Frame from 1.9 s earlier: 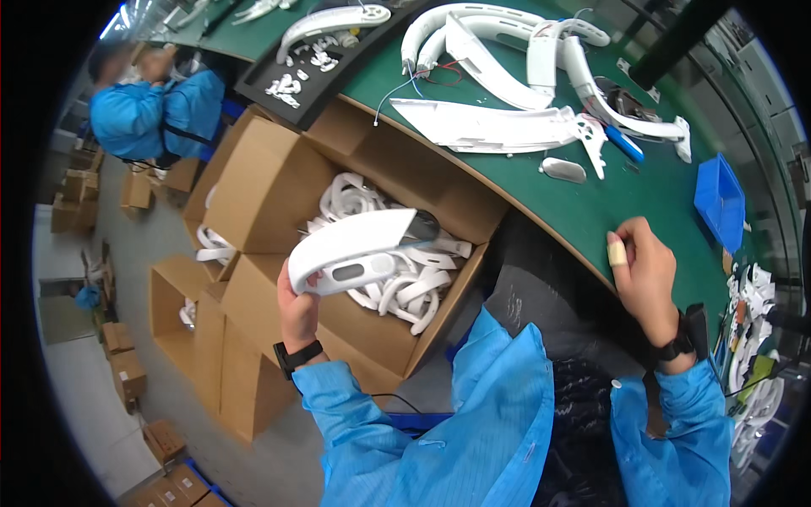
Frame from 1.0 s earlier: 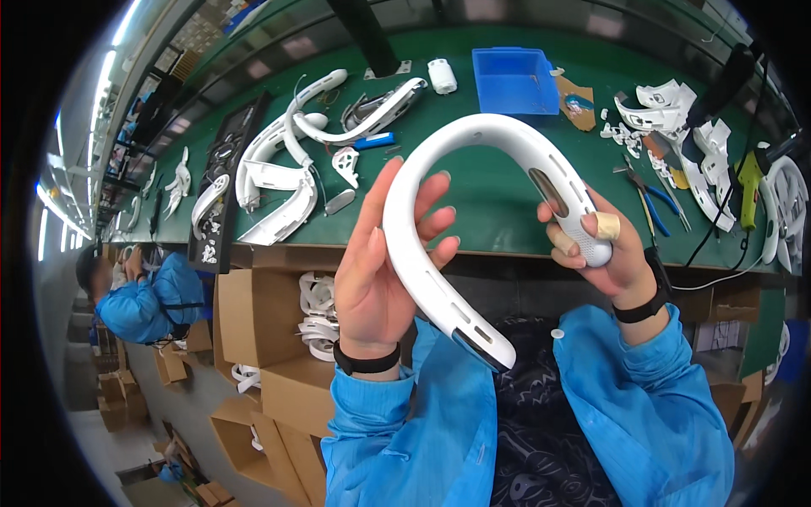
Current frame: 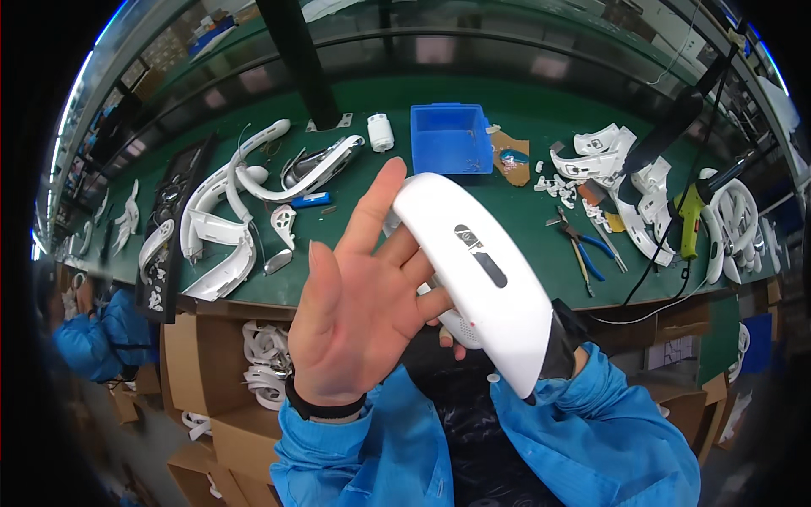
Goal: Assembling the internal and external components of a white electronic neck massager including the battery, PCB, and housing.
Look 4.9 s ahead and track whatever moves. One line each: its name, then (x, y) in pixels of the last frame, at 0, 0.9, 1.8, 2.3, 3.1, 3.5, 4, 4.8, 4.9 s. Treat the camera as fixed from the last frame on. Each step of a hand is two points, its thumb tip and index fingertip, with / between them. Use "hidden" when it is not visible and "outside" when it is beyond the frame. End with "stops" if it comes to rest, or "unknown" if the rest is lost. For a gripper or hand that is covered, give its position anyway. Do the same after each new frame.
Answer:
white U-shaped neck massager: (471, 266) (454, 230) (446, 347) (412, 335) (436, 332) (426, 332) (454, 341) (461, 289) (460, 285)
left hand: (300, 224)/(399, 172) (449, 264)/(355, 191) (465, 272)/(446, 180) (392, 266)/(390, 216) (322, 274)/(365, 244) (374, 287)/(386, 267) (332, 292)/(367, 253) (457, 337)/(377, 254) (451, 334)/(376, 251)
right hand: (472, 301)/(444, 287) (467, 328)/(463, 272) (433, 338)/(417, 269) (423, 355)/(410, 334) (415, 358)/(440, 320) (422, 353)/(445, 330) (439, 363)/(454, 324) (483, 339)/(489, 319) (482, 335)/(487, 319)

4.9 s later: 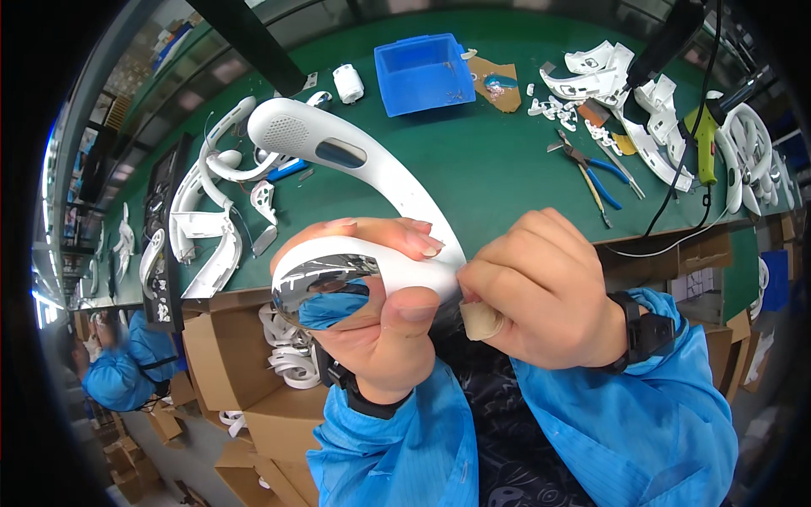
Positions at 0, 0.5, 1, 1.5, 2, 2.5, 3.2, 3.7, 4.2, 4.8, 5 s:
white U-shaped neck massager: (431, 241) (393, 277) (379, 297) (391, 293) (468, 378) (400, 87) (272, 227) (234, 234) (439, 153) (414, 178) (410, 181)
blue-handled pliers: (585, 164) (585, 164) (585, 164) (585, 164) (585, 164) (585, 164) (585, 164) (586, 151) (601, 134) stops
left hand: (421, 310)/(325, 215) (229, 350)/(239, 242) (230, 379)/(240, 261) (183, 361)/(207, 255) (227, 260)/(267, 215) (235, 282)/(289, 204) (357, 213)/(368, 181) (332, 200)/(327, 172) (369, 205)/(338, 167) (351, 233)/(361, 216) (351, 237)/(362, 220)
right hand: (481, 293)/(482, 275) (514, 86)/(516, 77) (510, 85)/(509, 81) (527, 55)/(519, 49) (466, 207)/(433, 115) (507, 171)/(494, 142) (480, 250)/(481, 243) (595, 179)/(601, 167) (492, 241)/(504, 151) (499, 258)/(484, 162) (497, 265)/(482, 168)

